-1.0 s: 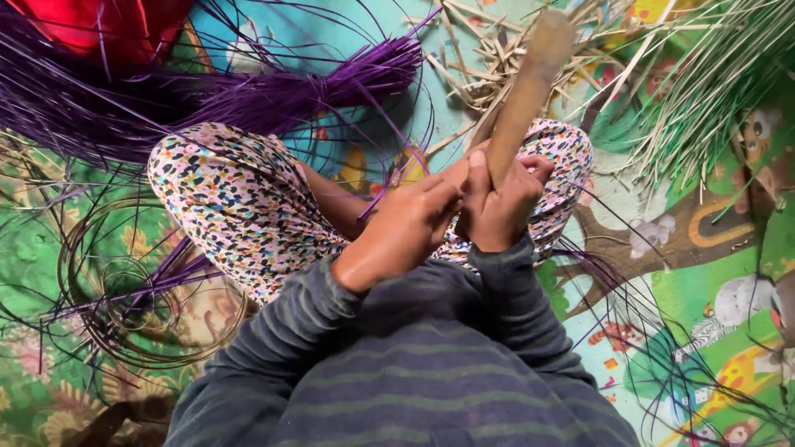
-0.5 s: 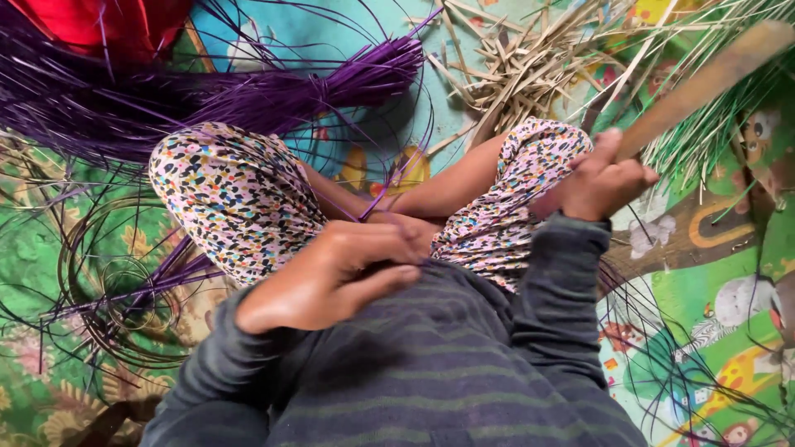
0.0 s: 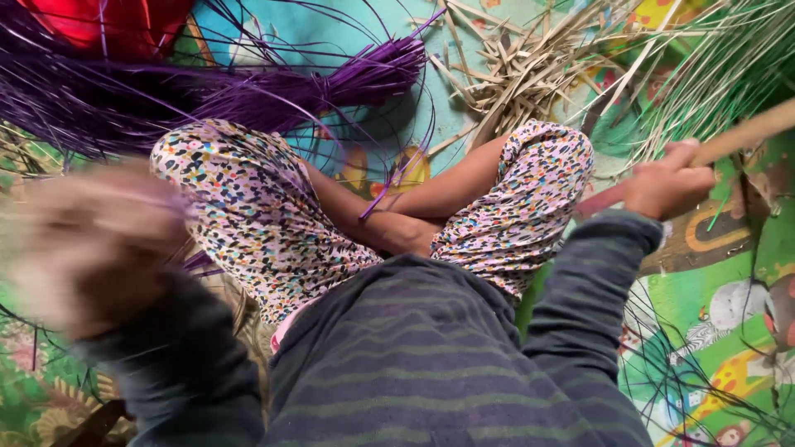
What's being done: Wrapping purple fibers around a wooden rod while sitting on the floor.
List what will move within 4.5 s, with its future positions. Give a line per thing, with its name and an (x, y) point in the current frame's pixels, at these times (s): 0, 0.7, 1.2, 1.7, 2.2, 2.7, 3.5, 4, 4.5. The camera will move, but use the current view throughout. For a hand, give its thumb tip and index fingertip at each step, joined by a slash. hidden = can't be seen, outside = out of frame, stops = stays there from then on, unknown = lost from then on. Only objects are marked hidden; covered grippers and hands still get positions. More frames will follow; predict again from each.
flat wooden rod: (696, 158) (471, 164) (422, 183) (424, 190) stops
small bunch of purple fiber strands: hidden hidden (367, 122) (397, 132) (368, 140) (446, 156) (379, 147) (362, 190) (717, 81)
left hand: (150, 210)/(156, 193) (402, 194)/(382, 192) (372, 131)/(387, 133) (412, 137)/(430, 155) (53, 98)/(79, 86) (45, 125)/(120, 111) (129, 67)/(144, 62) unknown
right hand: (695, 145)/(673, 148) (459, 177)/(468, 163) (420, 197)/(430, 173) (423, 181)/(415, 172) (573, 177)/(577, 182) (719, 195)/(695, 198) (516, 179)/(510, 166) (688, 177)/(678, 184) (701, 109)/(701, 100)

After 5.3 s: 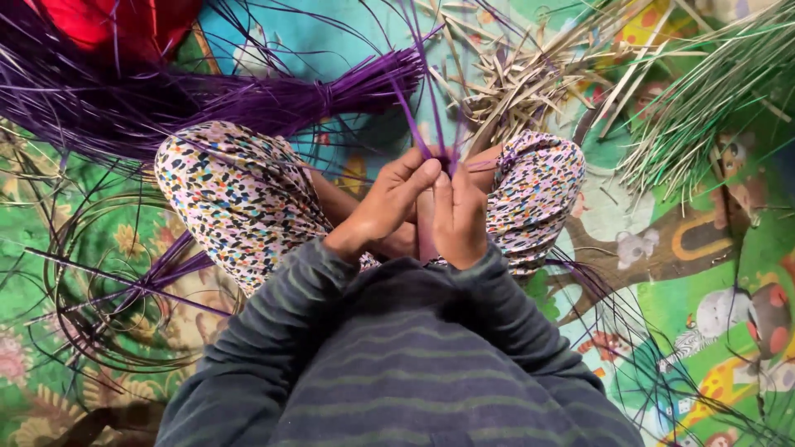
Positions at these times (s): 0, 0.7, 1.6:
small bunch of purple fiber strands: (435, 147) (389, 157) hidden
left hand: (432, 163)/(449, 152) (224, 47)/(262, 59) (445, 152)/(463, 141)
right hand: (437, 179)/(427, 171) (480, 216)/(474, 202) (676, 305)/(678, 302)

